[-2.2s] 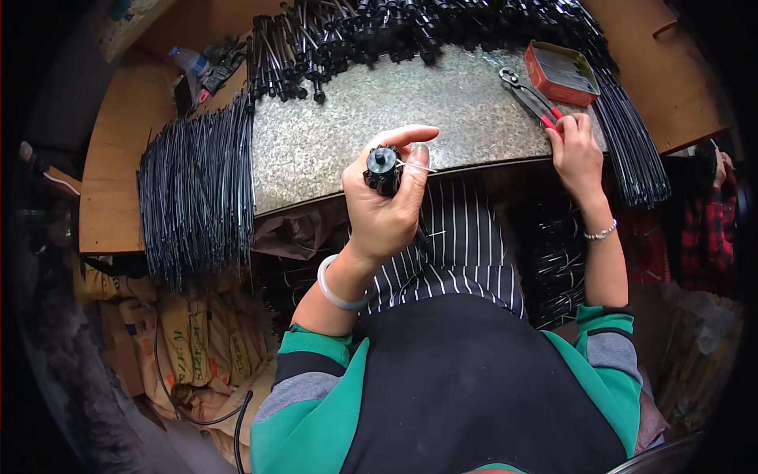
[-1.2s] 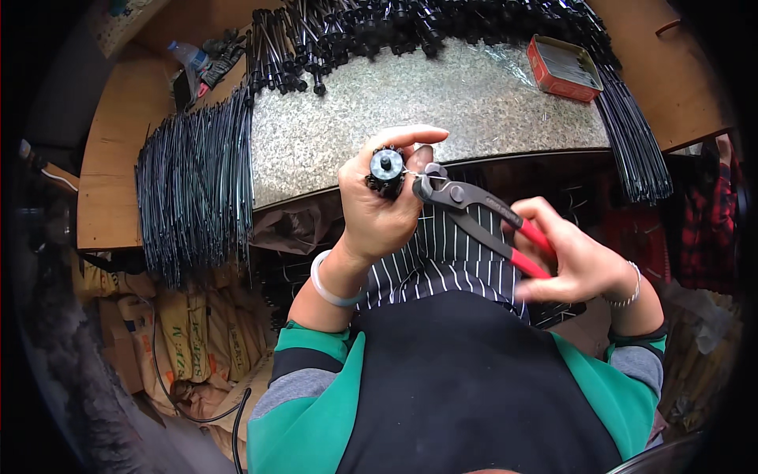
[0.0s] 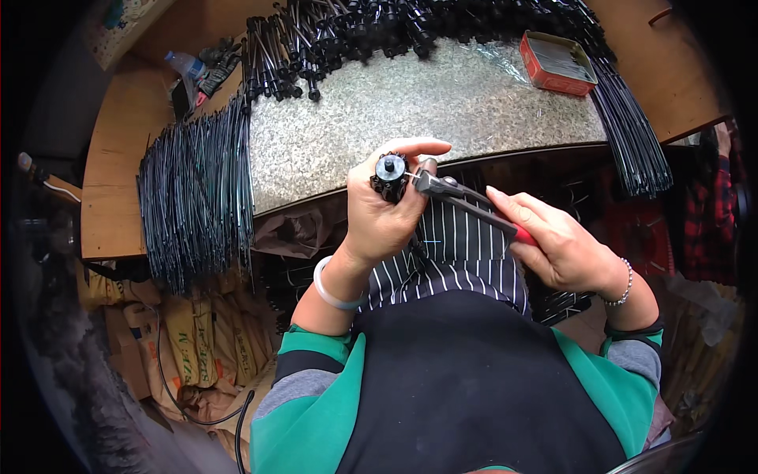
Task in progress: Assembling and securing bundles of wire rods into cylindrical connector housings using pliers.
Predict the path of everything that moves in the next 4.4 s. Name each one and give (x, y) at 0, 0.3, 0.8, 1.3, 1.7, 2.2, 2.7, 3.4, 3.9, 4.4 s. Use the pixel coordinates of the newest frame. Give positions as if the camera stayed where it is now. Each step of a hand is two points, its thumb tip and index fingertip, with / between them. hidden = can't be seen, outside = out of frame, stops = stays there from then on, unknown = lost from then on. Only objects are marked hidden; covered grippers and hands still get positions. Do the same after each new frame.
black folded umbrella frame: (392, 179) (406, 177) (355, 191) (557, 80) outside outside outside outside outside outside
red-handled pliers: (476, 206) (489, 204) (515, 115) (551, 109) stops
left hand: (439, 169)/(436, 146) (449, 170)/(454, 146) (325, 117)/(355, 60) (434, 105)/(486, 142) outside unknown
right hand: (517, 249)/(493, 185) (527, 234)/(515, 210) (535, 147)/(542, 123) (550, 44)/(506, 9) (419, 60)/outside outside outside outside (499, 3)/outside (495, 9)/outside

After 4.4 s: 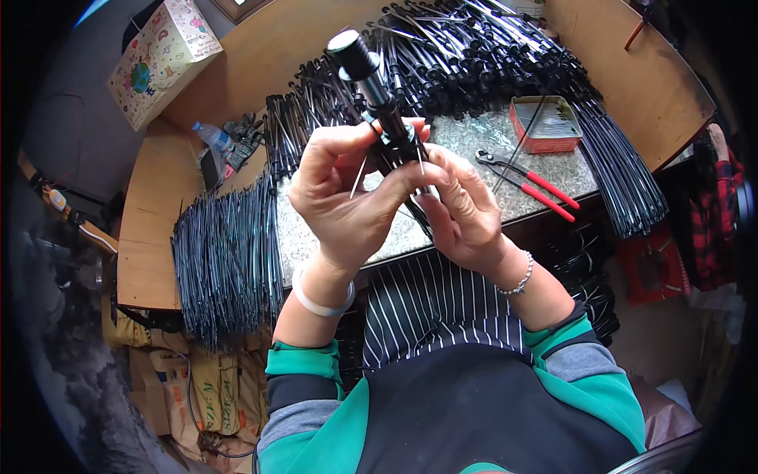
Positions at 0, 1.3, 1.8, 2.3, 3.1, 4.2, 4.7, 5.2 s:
black folded umbrella frame: (399, 142) (415, 179) (430, 167) (410, 174) (380, 208) (356, 259) (367, 249) (363, 255)
red-handled pliers: (527, 181) (527, 181) (527, 181) (527, 181) (527, 181) (502, 194) (463, 254) (460, 261)
left hand: (421, 168)/(375, 137) (424, 205)/(408, 144) (436, 175)/(422, 124) (426, 178)/(403, 114) (421, 242)/(390, 179) (377, 254)/(382, 239) (385, 248)/(390, 233) (384, 254)/(388, 237)
right hand: (429, 194)/(422, 153) (444, 228)/(435, 206) (440, 217)/(440, 194) (423, 211)/(427, 195) (426, 286)/(422, 261) (495, 240)/(501, 231) (457, 290)/(456, 272) (451, 301)/(461, 288)

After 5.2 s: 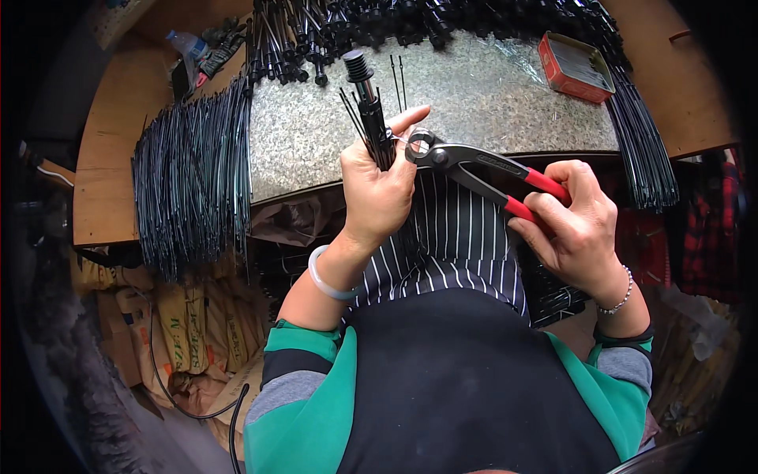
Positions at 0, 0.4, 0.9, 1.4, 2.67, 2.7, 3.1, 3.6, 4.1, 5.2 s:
black folded umbrella frame: (377, 133) (393, 144) (401, 143) (414, 148) (681, 259) (685, 265) (684, 272) (711, 246) hidden hidden
red-handled pliers: (491, 178) (487, 221) (481, 213) (483, 205) (546, 101) (546, 101) (546, 101) (546, 101) (546, 101) (554, 127)
bunch of thin black umbrella ribs: hidden hidden hidden hidden hidden hidden hidden hidden (163, 195) (65, 175)
left hand: (416, 134)/(420, 112) (445, 150)/(446, 117) (442, 156)/(453, 123) (456, 155)/(463, 132) (693, 256)/(709, 248) (699, 259)/(713, 252) (676, 325)/(700, 293) (542, 202)/(548, 176) (181, 184)/(158, 185) (82, 187)/(79, 191)
right hand: (518, 225)/(538, 205) (524, 291)/(520, 267) (509, 272)/(504, 221) (515, 244)/(498, 189) (667, 228)/(632, 149) (665, 244)/(636, 162) (695, 195)/(649, 187) (715, 243)/(726, 228) (551, 158)/(556, 113) (453, 172)/(477, 101)

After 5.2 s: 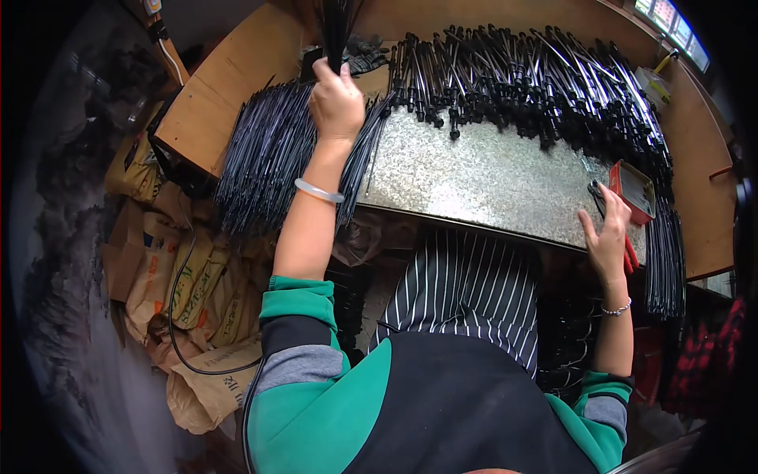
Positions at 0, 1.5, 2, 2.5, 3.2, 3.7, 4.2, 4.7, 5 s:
bunch of thin black umbrella ribs: (335, 41) (555, 224) (614, 207) (629, 213) (626, 192) (628, 192) (633, 191) (636, 188) (641, 190)
left hand: (348, 66)/(332, 66) (534, 283)/(533, 306) (569, 367)/(572, 359) (635, 174)/(616, 105) (631, 153)/(619, 120) (636, 155)/(627, 117) (641, 160)/(637, 124) (641, 158)/(643, 121) (648, 170)/(650, 103)
right hand: (588, 211)/(607, 184) (597, 225)/(603, 212) (603, 274)/(592, 260) (626, 308)/(614, 277) (635, 262)/(628, 237) (636, 262)/(627, 237) (636, 264)/(624, 233) (644, 255)/(628, 230) (648, 251)/(631, 229)

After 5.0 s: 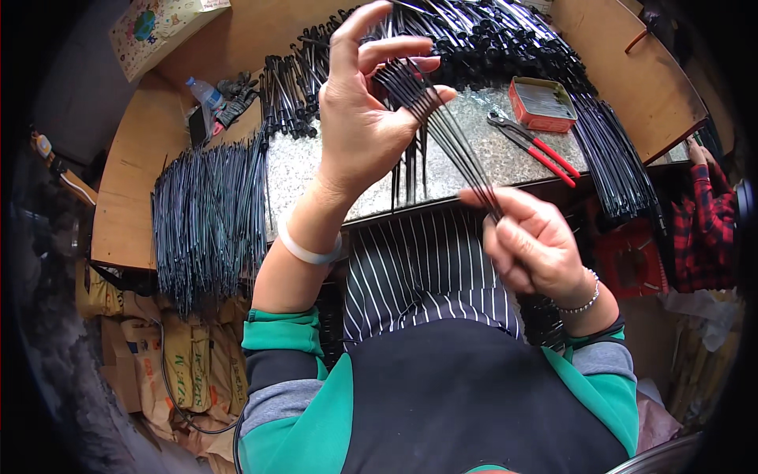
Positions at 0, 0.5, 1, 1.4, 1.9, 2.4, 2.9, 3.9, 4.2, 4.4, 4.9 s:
bunch of thin black umbrella ribs: (441, 136) (474, 108) (478, 147) (479, 137) (470, 128) (476, 124) (483, 131) stops
thin silver wire: hidden hidden hidden hidden hidden hidden (504, 129) (502, 131) (499, 132) (496, 133) (510, 156)
left hand: (449, 98)/(385, 6) (389, 76)/(415, 72) (480, 128)/(482, 126) (484, 135)/(487, 122) (481, 141)/(499, 137) (482, 135)/(505, 129) (492, 140)/(511, 134) (499, 144)/(511, 138) (498, 145)/(511, 137) (494, 146)/(509, 139) (493, 151)/(501, 142)
right hand: (500, 217)/(465, 194) (547, 183)/(510, 168) (501, 212)/(500, 208) (478, 138)/(472, 125) (472, 138)/(460, 126) (534, 87)/(536, 83) (515, 135)/(512, 124) (510, 135)/(508, 126) (510, 139)/(507, 130) (507, 139)/(503, 130) (502, 141)/(494, 126)

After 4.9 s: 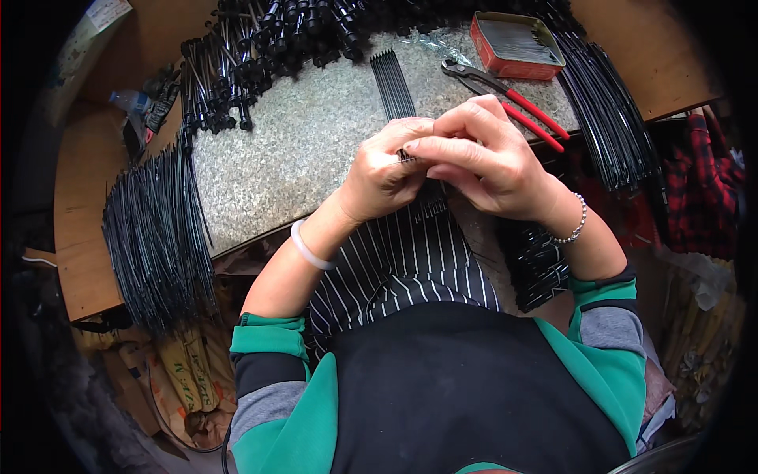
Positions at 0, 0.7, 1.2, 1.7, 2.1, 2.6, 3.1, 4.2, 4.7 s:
bunch of thin black umbrella ribs: (407, 137) (442, 166) (423, 228) (365, 274) (363, 272) (361, 269) (359, 267) (358, 268) (359, 274)
thin silver wire: (460, 188) (491, 240) (464, 321) (330, 379) (319, 369) (318, 365) (318, 361) (315, 365) (311, 369)
thin silver wire: hidden hidden hidden (439, 160) (431, 172) (431, 170) (425, 170) (408, 172) (406, 175)
left hand: (432, 166)/(446, 152) (435, 288)/(476, 153) (425, 268)/(461, 232) (387, 339)/(396, 279) (373, 344)/(381, 273) unknown
right hand: (442, 161)/(421, 142) (534, 39)/(536, 37) (529, 47)/(531, 43) (466, 167)/(463, 162) (455, 185)/(451, 175) (456, 184)/(450, 173) (450, 184)/(443, 171) (434, 184)/(421, 173) (432, 186)/(414, 173)

